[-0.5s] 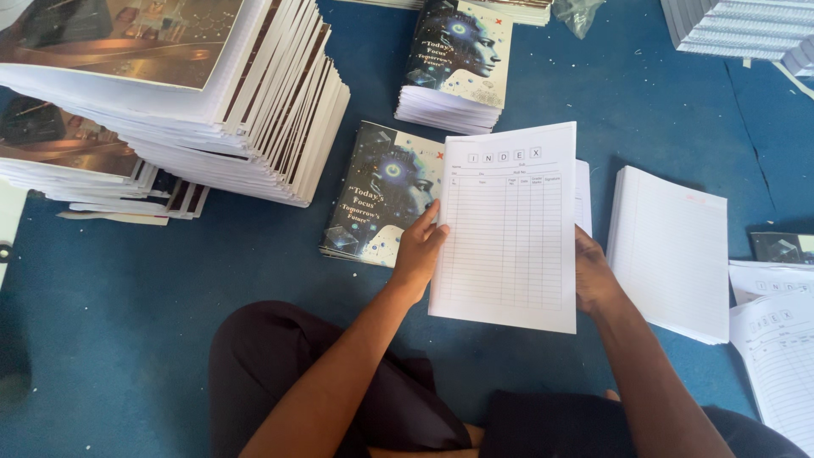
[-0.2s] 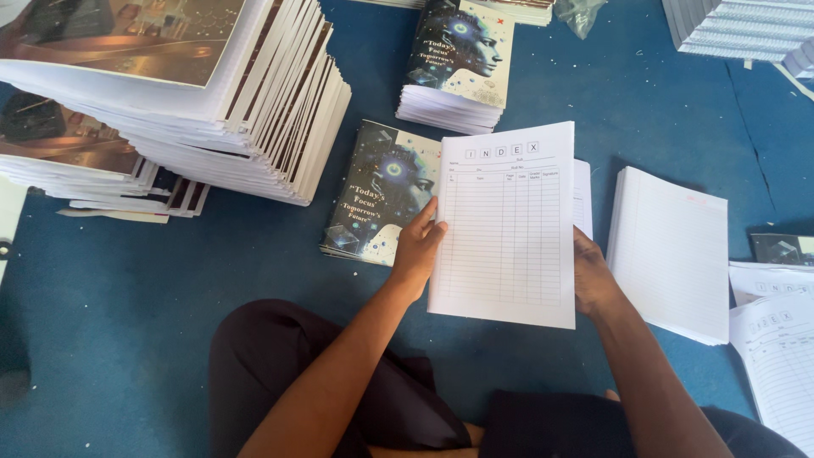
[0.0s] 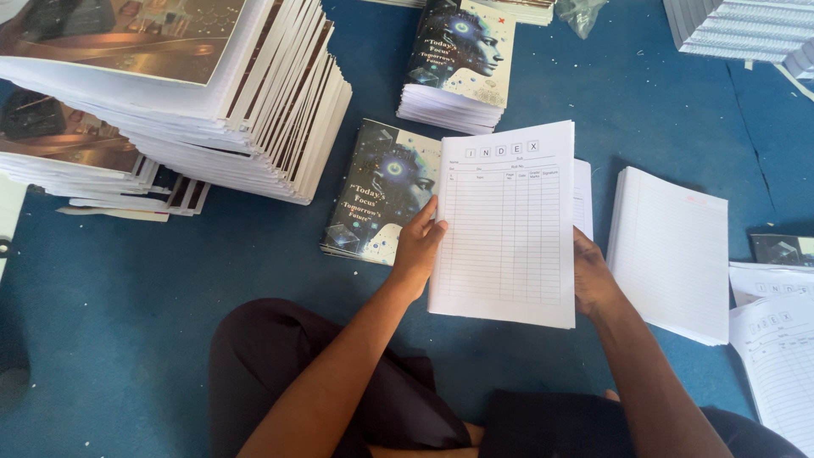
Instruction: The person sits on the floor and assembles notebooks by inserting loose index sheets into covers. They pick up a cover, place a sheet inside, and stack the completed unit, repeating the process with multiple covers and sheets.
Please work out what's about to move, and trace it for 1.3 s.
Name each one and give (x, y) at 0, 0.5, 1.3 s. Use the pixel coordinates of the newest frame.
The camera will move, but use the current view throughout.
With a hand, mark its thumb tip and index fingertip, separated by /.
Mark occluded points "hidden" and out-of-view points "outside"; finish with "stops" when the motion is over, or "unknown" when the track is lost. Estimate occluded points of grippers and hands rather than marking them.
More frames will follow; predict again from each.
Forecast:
left hand: (447, 223)/(437, 197) (443, 222)/(450, 217) (457, 225)/(463, 222)

